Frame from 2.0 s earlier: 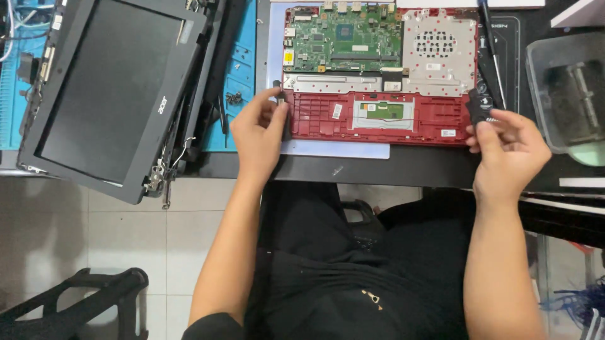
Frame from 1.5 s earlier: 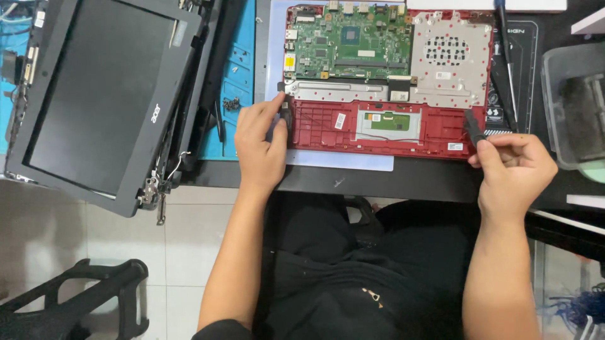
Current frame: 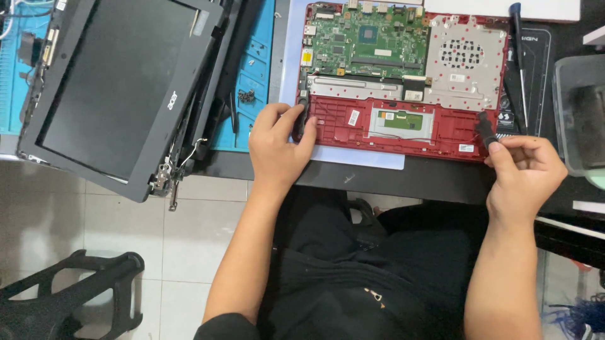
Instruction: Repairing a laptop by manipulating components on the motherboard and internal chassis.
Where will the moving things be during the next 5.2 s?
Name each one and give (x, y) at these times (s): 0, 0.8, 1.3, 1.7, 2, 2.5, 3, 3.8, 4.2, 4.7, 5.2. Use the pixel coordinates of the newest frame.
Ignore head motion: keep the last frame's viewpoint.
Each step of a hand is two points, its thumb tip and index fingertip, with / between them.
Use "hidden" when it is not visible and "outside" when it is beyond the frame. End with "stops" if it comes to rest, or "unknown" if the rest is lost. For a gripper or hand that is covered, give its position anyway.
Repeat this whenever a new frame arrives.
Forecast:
black laptop speaker module: (302, 115) (299, 116) (297, 111) (299, 102) (301, 102) (300, 112) (302, 108) (305, 110) (303, 111) (301, 114) (303, 116)
thin red and black speaker wire: (388, 136) (387, 135) (385, 136) (384, 133) (382, 133) (383, 135) (380, 137) (386, 135) (349, 134) (317, 75) (314, 77)
left hand: (310, 118)/(299, 107) (303, 131)/(297, 101) (302, 123)/(301, 100) (299, 125)/(300, 102) (301, 128)/(301, 104) (292, 140)/(303, 106) (294, 135)/(304, 97) (298, 132)/(308, 96) (299, 130)/(305, 94) stops
right hand: (494, 147)/(504, 148) (492, 148)/(505, 156) (493, 149)/(505, 155) (495, 147)/(508, 154) (495, 149)/(508, 154) (495, 148)/(508, 153) (495, 149)/(509, 147) (493, 146)/(501, 146) (350, 137)/(354, 126) (322, 86)/(318, 70) (324, 85)/(317, 75)

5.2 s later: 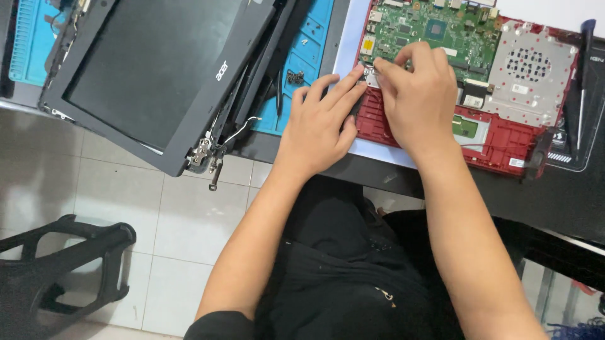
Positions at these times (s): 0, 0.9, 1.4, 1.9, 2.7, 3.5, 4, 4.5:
black laptop speaker module: (356, 108) (354, 106) (356, 105) (355, 105) (356, 105) (355, 107) (357, 97) (356, 91)
thin red and black speaker wire: (374, 68) (373, 67) (375, 66) (374, 66) (372, 62) (383, 103) (395, 91) (411, 99)
right hand: (382, 79)/(378, 67) (376, 74)/(379, 67) (378, 71)/(379, 63) (374, 71)/(379, 66) (375, 63)/(379, 59) (385, 107)/(391, 97) (403, 92)/(401, 90) (436, 118)/(420, 105)

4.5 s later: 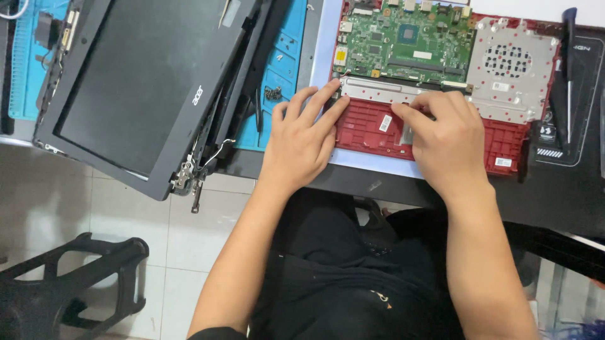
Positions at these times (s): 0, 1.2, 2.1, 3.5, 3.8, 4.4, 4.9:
black laptop speaker module: (332, 102) (345, 113) (335, 98) (334, 95) stops
thin red and black speaker wire: (389, 105) (433, 142) (382, 118) (354, 115) (348, 113) stops
left hand: (330, 133)/(344, 97) (332, 143)/(340, 131) (345, 148)/(342, 109) (340, 153)/(341, 117) (339, 154)/(342, 110) stops
right hand: (416, 123)/(399, 111) (463, 165)/(475, 156) (387, 123)/(388, 115) (364, 120)/(356, 113) (363, 120)/(352, 113) (359, 116)/(353, 111) (356, 114)/(353, 111)

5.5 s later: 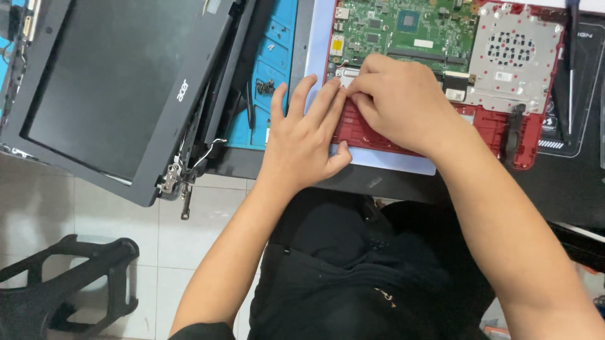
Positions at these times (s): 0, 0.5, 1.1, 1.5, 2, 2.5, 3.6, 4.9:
black laptop speaker module: (331, 74) (332, 73) (334, 72) (331, 94) (329, 96) (330, 99) stops
thin red and black speaker wire: (348, 93) (350, 88) (350, 91) (357, 86) (367, 89) (370, 94) (393, 105) (400, 103)
left hand: (343, 143)/(340, 88) (345, 141)/(340, 94) (346, 137)/(340, 85) (350, 129)/(341, 88) (347, 132)/(348, 89) (349, 134)/(353, 94) (352, 141)/(361, 100) (398, 174)/(400, 138)
right hand: (357, 98)/(353, 94) (353, 94)/(358, 90) (359, 93)/(358, 89) (359, 87)/(369, 82) (378, 93)/(374, 90) (385, 101)/(376, 95) (402, 108)/(401, 106) (411, 107)/(408, 104)

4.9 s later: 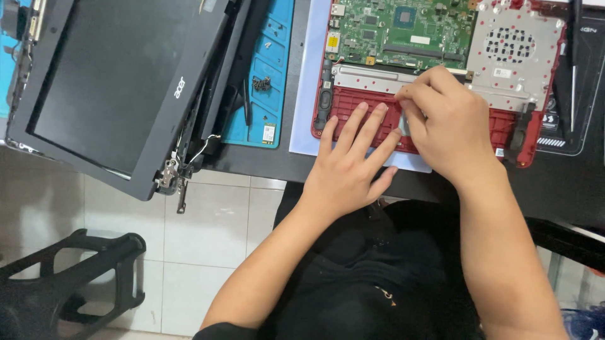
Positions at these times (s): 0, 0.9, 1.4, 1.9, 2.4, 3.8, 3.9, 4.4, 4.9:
black laptop speaker module: (324, 97) (323, 98) (324, 106) (325, 108) (325, 109) (323, 105) (323, 103) (325, 91) (324, 82)
thin red and black speaker wire: (395, 97) (368, 95) (367, 98) (366, 99) (371, 105) (384, 88) (382, 82) (368, 96) (367, 95)
left hand: (394, 169)/(395, 132) (338, 132)/(328, 90) (351, 141)/(346, 96) (353, 147)/(352, 100) (362, 151)/(354, 98) (363, 140)/(342, 107) (356, 135)/(337, 104) (348, 135)/(330, 96) (343, 136)/(323, 92)
right hand: (405, 100)/(402, 97) (375, 103)/(375, 98) (381, 105)/(372, 97) (380, 106)/(373, 100) (384, 111)/(378, 107) (392, 88)/(396, 90) (390, 83)/(390, 82) (371, 100)/(378, 95) (371, 98)/(379, 99)

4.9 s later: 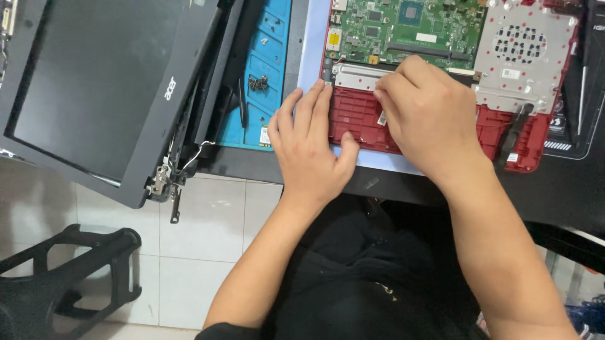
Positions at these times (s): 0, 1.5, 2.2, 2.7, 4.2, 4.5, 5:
black laptop speaker module: (327, 76) (330, 76) (324, 115) (322, 112) (331, 103) (324, 86) (318, 103)
thin red and black speaker wire: (374, 91) (372, 107) (395, 157) (393, 163) (352, 117) (348, 101) (354, 87)
left hand: (347, 135)/(326, 87) (351, 138)/(330, 93) (352, 145)/(348, 106) (351, 147)/(345, 109) (326, 127)/(329, 87) (322, 127)/(327, 88) (331, 130)/(332, 91)
right hand: (379, 93)/(387, 95) (378, 114)/(382, 107) (398, 158)/(404, 147) (400, 159)/(407, 149) (349, 133)/(364, 113) (351, 111)/(361, 107) (360, 89)/(359, 81)

